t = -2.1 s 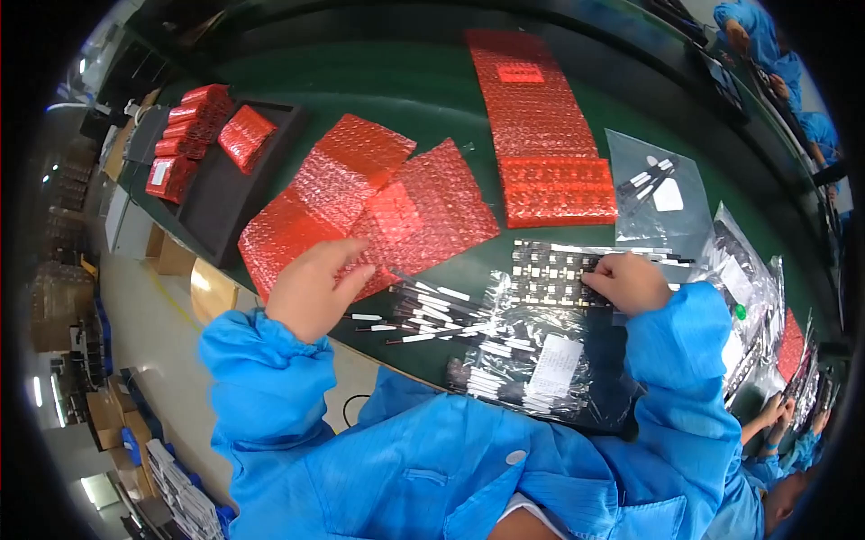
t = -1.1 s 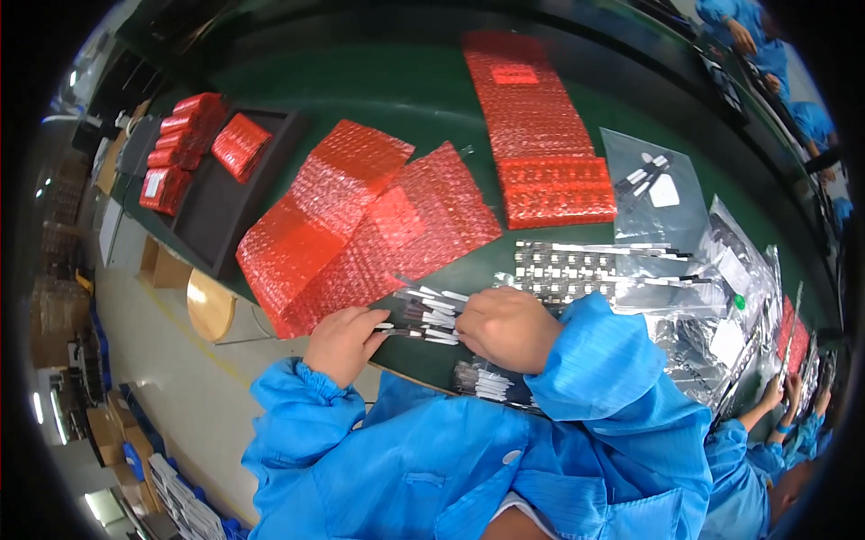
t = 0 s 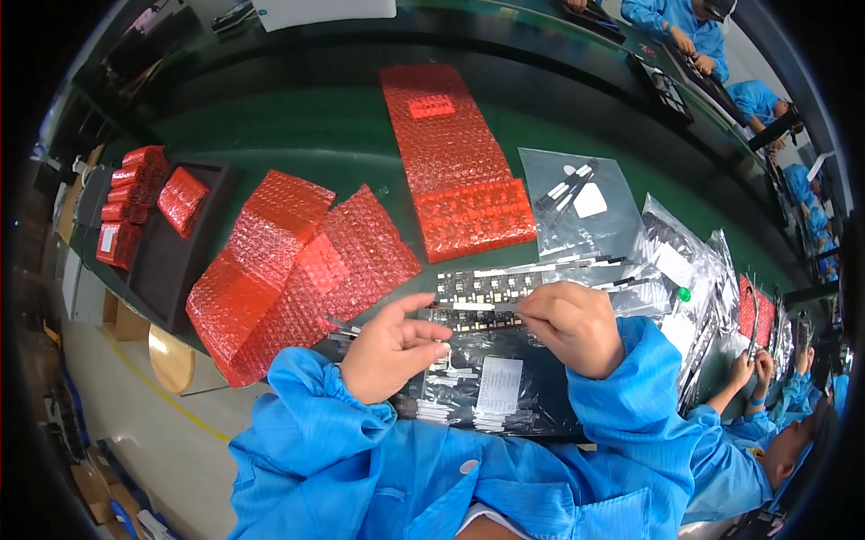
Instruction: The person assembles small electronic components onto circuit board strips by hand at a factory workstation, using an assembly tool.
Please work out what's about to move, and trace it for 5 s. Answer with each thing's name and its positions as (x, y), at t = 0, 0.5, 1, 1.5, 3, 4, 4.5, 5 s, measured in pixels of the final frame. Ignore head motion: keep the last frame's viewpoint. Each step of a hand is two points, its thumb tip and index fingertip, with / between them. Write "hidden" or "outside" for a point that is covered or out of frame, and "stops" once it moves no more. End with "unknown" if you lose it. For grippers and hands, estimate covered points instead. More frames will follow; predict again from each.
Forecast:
thin black and white flex cable: (497, 308) (499, 308) (493, 335) (524, 276) (598, 283) hidden hidden (604, 288)
left hand: (444, 352)/(433, 302) (430, 319)/(423, 292) (473, 346)/(477, 339) (470, 335)/(471, 309) (482, 338)/(487, 307) (480, 337)/(484, 309) (480, 334)/(484, 308) (377, 349)/(378, 323)
right hand: (528, 317)/(529, 311) (530, 319)/(534, 312) (503, 343)/(505, 326) (526, 289)/(528, 277) (494, 301)/(504, 298) (493, 303)/(501, 299) (496, 303)/(503, 298) (530, 297)/(527, 288)

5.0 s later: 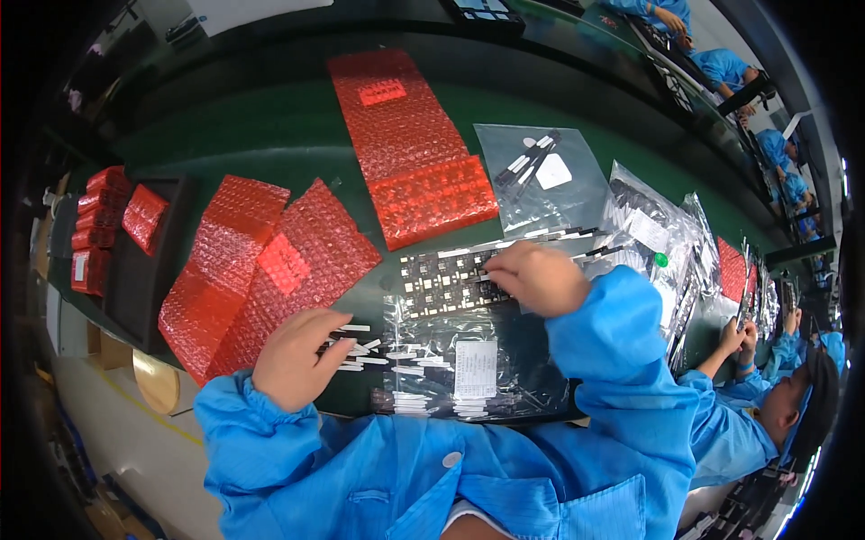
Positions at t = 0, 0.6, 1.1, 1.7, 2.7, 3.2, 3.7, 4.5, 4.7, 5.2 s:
thin black and white flex cable: (574, 261) (541, 267) (541, 267) (541, 267) hidden hidden hidden hidden hidden hidden
thin black and white flex cable: hidden hidden hidden (339, 340) (552, 265) (548, 260) (546, 260) stops
left hand: (345, 346)/(343, 319) (278, 353)/(269, 333) (320, 338)/(313, 317) (332, 349)/(334, 317) (426, 324)/(426, 288) (436, 304)/(434, 283) (436, 303)/(431, 287) (437, 305)/(435, 288) stops
right hand: (498, 276)/(495, 267) (483, 305)/(471, 285) (484, 297)/(471, 282) (362, 352)/(360, 335) (457, 288)/(452, 276) (452, 284)/(454, 276) (450, 283)/(458, 278) (453, 284)/(461, 281) (453, 282)/(461, 279) (447, 285)/(459, 283)

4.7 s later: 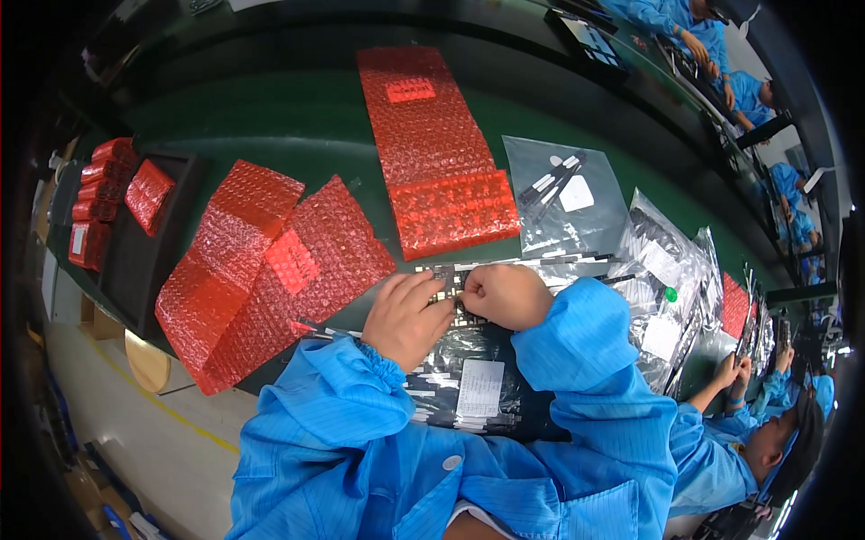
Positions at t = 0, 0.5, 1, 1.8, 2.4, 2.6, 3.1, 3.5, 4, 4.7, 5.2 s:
thin black and white flex cable: hidden hidden hidden hidden hidden hidden (359, 337) (380, 271) (429, 327) (445, 324) (450, 325)
left hand: (448, 319)/(449, 304) (446, 321)/(450, 302) (446, 321)/(450, 304) (426, 308)/(431, 290) (297, 342)/(289, 314) (312, 360)/(305, 329) (320, 373)/(312, 345) (318, 371)/(311, 343) (361, 312)/(366, 286) (414, 316)/(426, 313) (420, 342)/(418, 315)
right hand: (465, 296)/(473, 294) (459, 299)/(471, 297) (461, 299)/(470, 294) (461, 297)/(474, 294) (409, 328)/(414, 319) (384, 338)/(390, 328) (375, 342)/(381, 330) (387, 306)/(390, 295) (450, 341)/(445, 327) (464, 331)/(457, 313) (476, 328)/(465, 319)

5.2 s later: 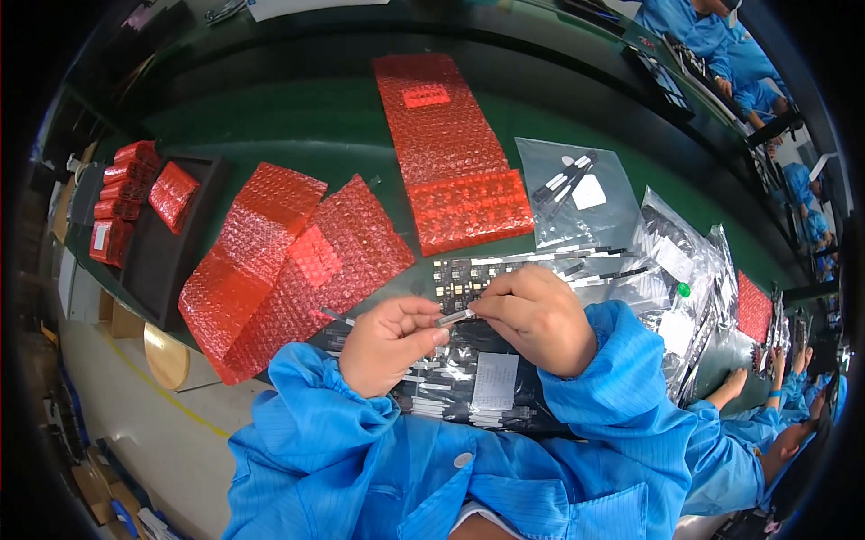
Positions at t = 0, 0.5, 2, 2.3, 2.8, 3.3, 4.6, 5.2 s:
black circuit board panel: (481, 281) (481, 281) (462, 289) (461, 289) stops
left hand: (437, 331)/(435, 306) (450, 320)/(452, 312) (444, 329)/(439, 304) (444, 330)/(446, 303) stops
right hand: (491, 318)/(481, 308) (480, 316)/(480, 302) (463, 294)/(472, 293) stops

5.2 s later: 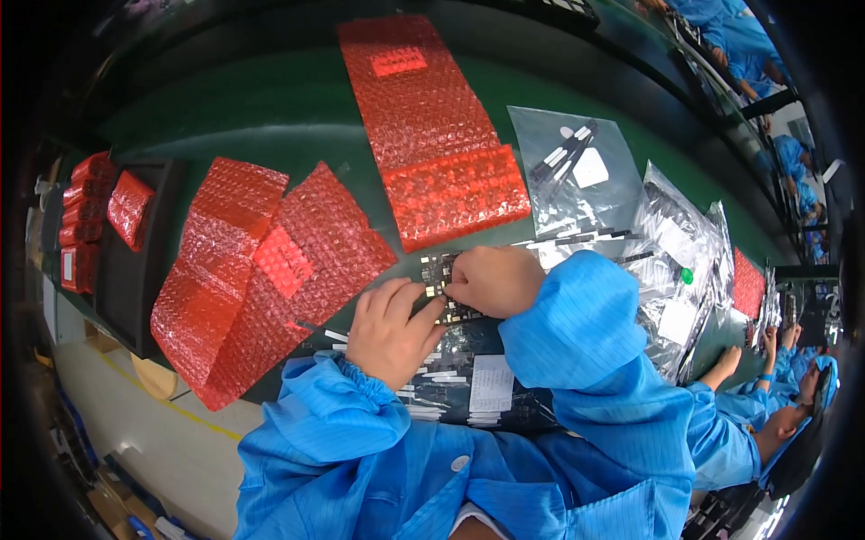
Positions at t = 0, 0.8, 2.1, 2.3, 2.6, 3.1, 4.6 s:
black circuit board panel: (443, 281) (420, 288) (417, 273) (424, 271) (696, 241) (699, 316) hidden
left hand: (438, 330)/(441, 302) (419, 328)/(423, 298) (397, 314)/(396, 287) (399, 310)/(394, 273) (395, 310)/(369, 250) (396, 315)/(382, 263) (293, 378)/(285, 352)
right hand: (453, 291)/(464, 287) (439, 287)/(448, 284) (479, 257)/(476, 234) (499, 277)/(493, 249) (737, 292)/(738, 254) (728, 335)/(727, 339) (526, 389)/(513, 354)

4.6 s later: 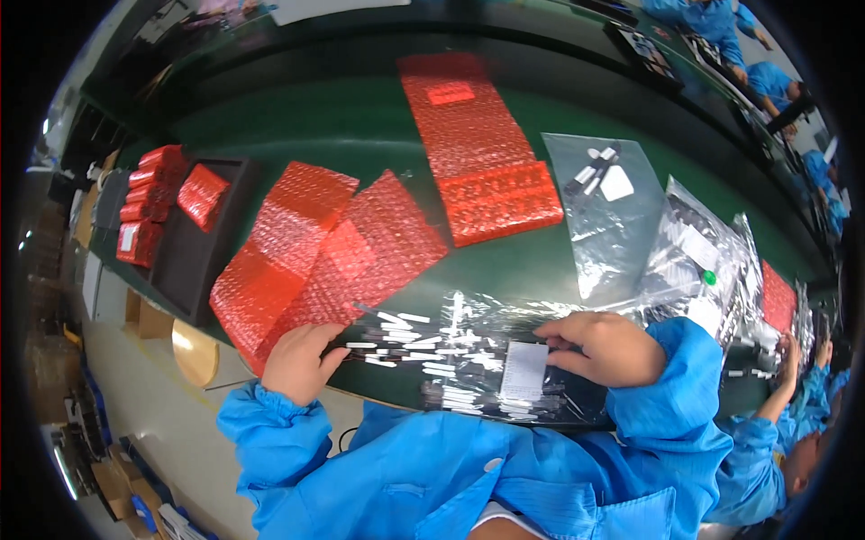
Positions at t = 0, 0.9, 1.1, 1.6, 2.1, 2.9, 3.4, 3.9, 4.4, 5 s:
black circuit board panel: hidden hidden hidden (480, 180) (511, 217) (533, 233) (559, 257) (542, 254) (534, 311) (530, 313)
long rolled red bubble wrap: (480, 153) (474, 144) (470, 144) (476, 139) (481, 159) (481, 154) (496, 156) stops
left hand: (343, 353)/(339, 329) (362, 310)/(355, 278) (342, 301)/(325, 262) (335, 280)/(327, 250) (387, 304)/(393, 284) (458, 298)/(458, 258) (467, 259)/(478, 232) (488, 265)/(496, 241) (414, 286)/(419, 264) (385, 306)/(397, 298)
right hand: (556, 364)/(545, 333) (510, 242)/(498, 217) (489, 208)/(480, 154) (509, 218)/(509, 180) (515, 277)/(509, 240) (573, 217)/(566, 210) (582, 263)/(576, 247) (589, 261)/(586, 241) (576, 312)/(582, 298) (551, 319)/(555, 294)

